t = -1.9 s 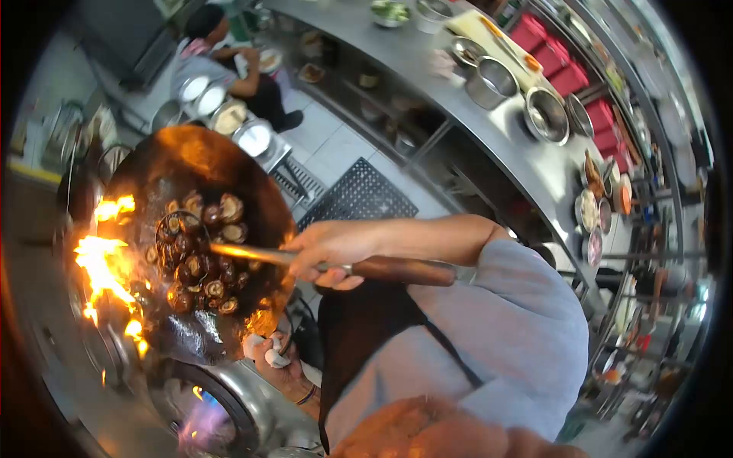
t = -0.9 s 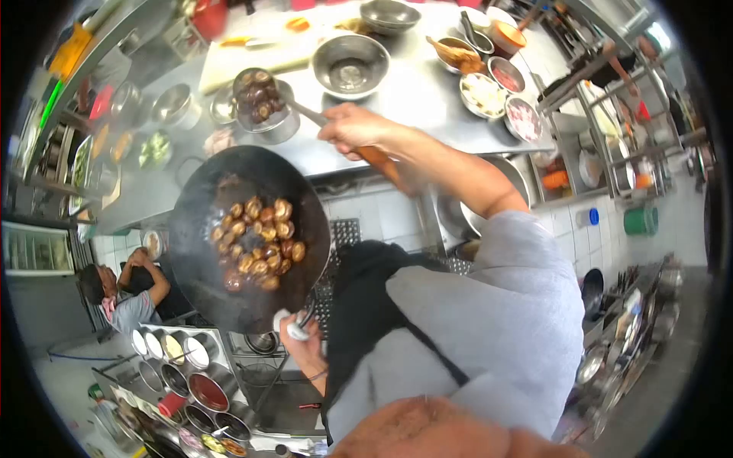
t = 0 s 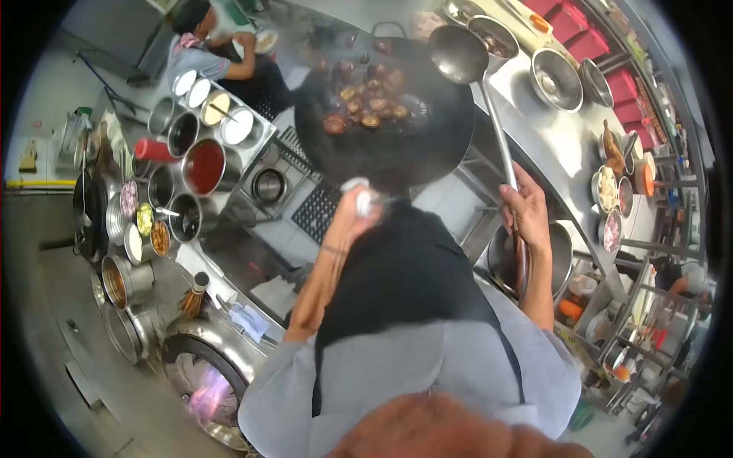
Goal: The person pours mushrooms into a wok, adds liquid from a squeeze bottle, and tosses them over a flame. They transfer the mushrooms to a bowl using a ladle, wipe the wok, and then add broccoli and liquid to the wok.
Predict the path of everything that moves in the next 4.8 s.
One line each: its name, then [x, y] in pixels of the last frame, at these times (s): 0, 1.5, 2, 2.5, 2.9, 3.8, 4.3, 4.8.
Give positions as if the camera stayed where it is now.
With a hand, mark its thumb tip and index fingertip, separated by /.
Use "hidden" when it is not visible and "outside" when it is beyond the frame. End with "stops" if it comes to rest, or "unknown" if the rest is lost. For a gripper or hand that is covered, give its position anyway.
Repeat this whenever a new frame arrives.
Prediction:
black wok: [384, 114] [419, 99] [399, 89] [355, 109] [344, 95] [382, 127] [364, 126] [362, 133]
metal ladle with dark wooden handle: [499, 143] [546, 101] [535, 81] [514, 186] [455, 199] hidden hidden [391, 158]
white cloth: [360, 196] [383, 187] [370, 173] [361, 192] [362, 200] [361, 209] stops
brown mushrooms: [366, 101] [413, 98] [390, 99] [354, 99] [350, 85] [375, 126] [363, 120] [338, 139]
left hand: [368, 188]/[370, 191] [391, 181]/[392, 188] [376, 168]/[380, 178] [370, 183]/[368, 191] [372, 193]/[370, 194] [370, 202]/[367, 209] [368, 193]/[367, 200] [366, 199]/[364, 204]
right hand: [503, 185]/[507, 161] [554, 118]/[548, 119] [529, 102]/[541, 88] [495, 149]/[491, 131] [436, 169]/[429, 157] [521, 107]/[520, 101] [485, 121]/[487, 108] [397, 167]/[399, 169]

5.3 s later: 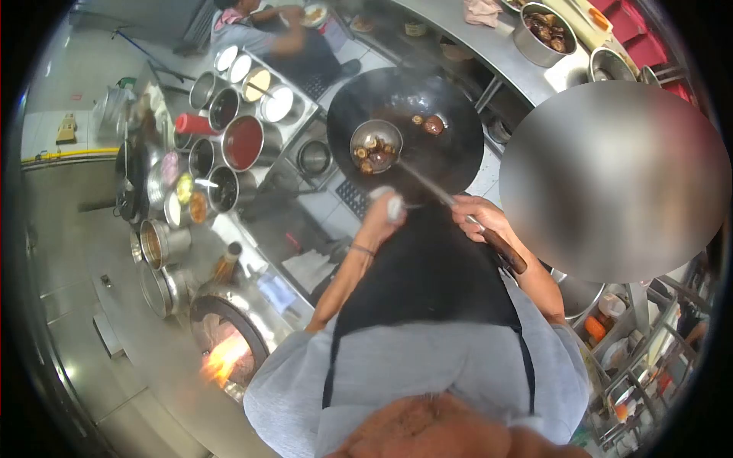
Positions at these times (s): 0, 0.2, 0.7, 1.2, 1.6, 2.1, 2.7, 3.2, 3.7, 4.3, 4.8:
black wok: [405, 137] [409, 129] [418, 129] [404, 126] [402, 122] [414, 138] [404, 125] [296, 155] [222, 313] [232, 347] [229, 344]
metal ladle with dark wooden handle: [440, 194] [458, 196] [575, 55] [499, 84] [445, 161] [439, 177] [579, 53] outside [221, 136] [159, 274] [137, 283]
white cloth: [389, 203] [391, 199] [393, 203] [390, 202] [396, 195] [397, 204] [384, 206] [323, 259] [266, 347] [254, 342] [249, 339]
brown mushrooms: [376, 153] [389, 151] [554, 30] [549, 31] [549, 31] [549, 31] [549, 31] hidden hidden hidden hidden
left hand: [395, 194]/[393, 199] [398, 190]/[395, 197] [400, 194]/[399, 200] [397, 193]/[397, 199] [404, 187]/[400, 191] [403, 193]/[402, 199] [391, 196]/[392, 203] [324, 250]/[330, 252] [258, 340]/[264, 341] [245, 343]/[247, 341] [242, 341]/[244, 339]
right hand: [455, 208]/[453, 208] [480, 211]/[469, 209] [567, 123]/[577, 108] [525, 153]/[528, 133] [448, 176]/[452, 179] [458, 186]/[446, 183] [577, 114]/[583, 101] [521, 77]/[524, 62] [312, 205]/[303, 177] [175, 269]/[175, 267] [141, 281]/[141, 280]

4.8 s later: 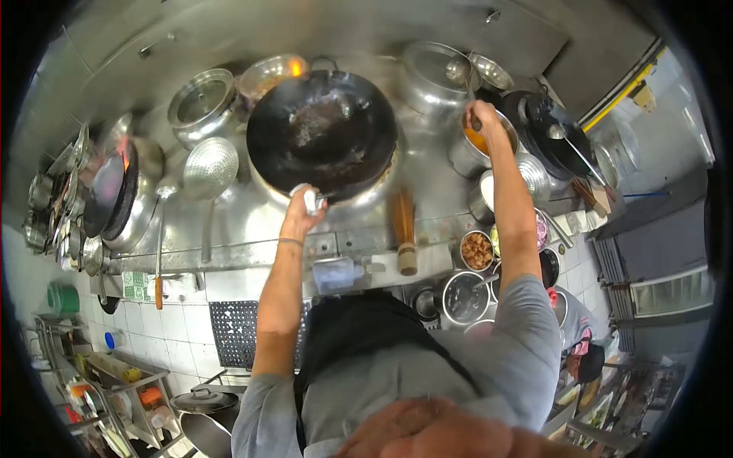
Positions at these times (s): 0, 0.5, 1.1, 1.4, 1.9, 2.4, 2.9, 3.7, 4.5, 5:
metal ladle with dark wooden handle: [472, 97] [459, 69] [369, 134] [445, 86] [459, 80] [324, 140] [318, 188] [426, 229] [348, 257] [348, 257]
white cloth: [309, 198] [316, 195] [297, 209] [251, 271] [241, 308] [274, 268] [275, 269] [274, 268] hidden hidden
bamboo wok brush: [404, 231] [404, 231] [404, 231] [404, 231] [404, 231] [404, 231] [404, 231] [404, 231] [345, 153] [296, 158]
left hand: [312, 185]/[313, 189] [317, 180]/[319, 186] [293, 200]/[297, 203] [256, 273]/[258, 263] [248, 304]/[240, 298] [283, 276]/[264, 265] [282, 279]/[263, 261] [282, 277]/[258, 264] [323, 198]/[314, 200] [325, 198]/[318, 200]
right hand: [469, 103]/[470, 106] [498, 71]/[476, 74] [450, 158]/[450, 158] [466, 107]/[465, 110] [486, 63]/[472, 67] [437, 128]/[407, 134] [370, 223]/[365, 212] [421, 267]/[431, 255] [364, 183]/[365, 156] [310, 163]/[308, 147]

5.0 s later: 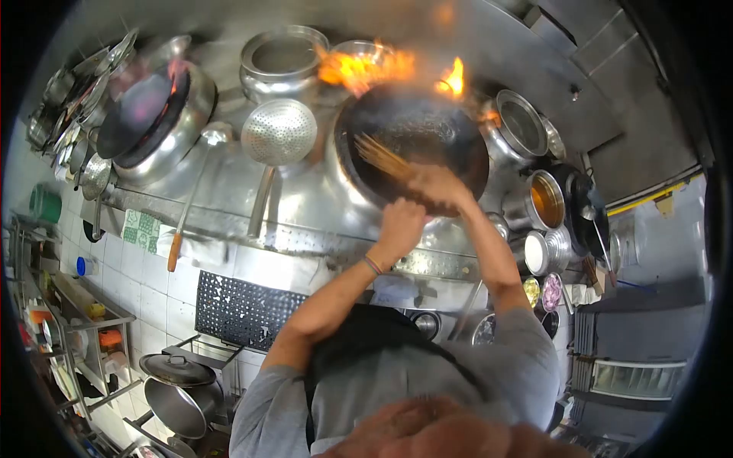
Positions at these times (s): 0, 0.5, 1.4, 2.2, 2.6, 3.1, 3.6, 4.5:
white cloth: hidden [316, 276] [316, 276] [330, 271] [306, 281] [286, 282] [276, 286] [371, 239]
bamboo wok brush: [395, 164] [408, 143] [425, 145] [434, 123] [409, 122] [392, 161] [439, 143] [447, 194]
perforated metal skimmer: [275, 148] [276, 147] [263, 175] stops
left hand: [429, 221]/[419, 219] [290, 197]/[287, 183] [270, 244]/[253, 227] [339, 282]/[320, 268] [307, 285]/[314, 260] [259, 273]/[304, 259] [255, 281]/[286, 254] [379, 219]/[385, 222]
right hand: [411, 176]/[411, 158] [412, 162]/[417, 149] [431, 167]/[434, 159] [420, 143]/[432, 133] [404, 150]/[411, 136] [416, 188]/[418, 170] [448, 163]/[457, 148] [467, 212]/[465, 187]

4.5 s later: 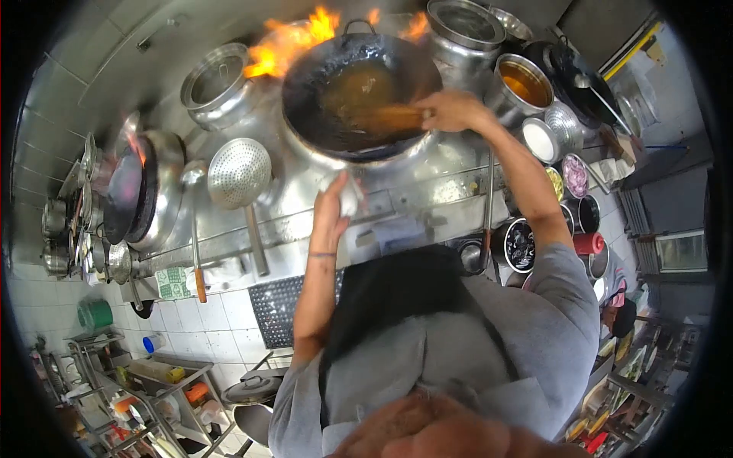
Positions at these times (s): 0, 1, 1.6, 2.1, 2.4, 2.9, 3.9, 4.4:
black wok: [362, 96] [354, 97] [340, 97] [350, 92] [356, 86] [363, 81] [356, 94] [356, 89]
white cloth: [344, 195] [349, 171] [337, 177] [340, 174] [345, 169] [348, 169] [355, 155] [356, 154]
bamboo wok brush: [395, 118] [465, 113] [499, 129] [492, 133] [485, 126] [449, 76] outside [318, 104]
left hand: [338, 172]/[350, 173] [348, 153]/[353, 158] [347, 165]/[345, 167] [352, 167]/[349, 166] [358, 159]/[353, 158] [364, 162]/[349, 145] [355, 142]/[357, 145] [357, 141]/[361, 145]
right hand: [422, 125]/[410, 102] [470, 156]/[484, 134] [495, 164]/[511, 149] [492, 171]/[505, 156] [489, 163]/[499, 147] [448, 112]/[464, 96] [405, 38]/[430, 14] [353, 116]/[346, 99]

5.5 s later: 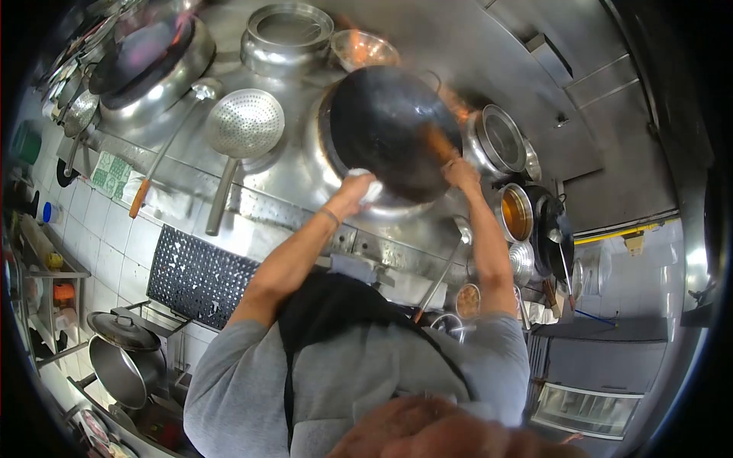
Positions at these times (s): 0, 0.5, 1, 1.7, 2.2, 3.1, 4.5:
black wok: [395, 134] [395, 133] [396, 132] [399, 137] [399, 141] [390, 149] [433, 227]
bamboo wok brush: [440, 145] [377, 145] [371, 141] [462, 144] [443, 172] [431, 262] [439, 287]
left hand: [374, 177]/[376, 183] [374, 176]/[375, 183] [374, 175]/[376, 182] [374, 176]/[374, 183] [367, 171]/[370, 180] [371, 178]/[373, 184] [377, 262]/[370, 231]
right hand: [444, 167]/[455, 150] [405, 169]/[409, 149] [396, 172]/[400, 151] [450, 166]/[457, 153] [448, 189]/[456, 177] [410, 294]/[437, 284] [346, 381]/[350, 378]

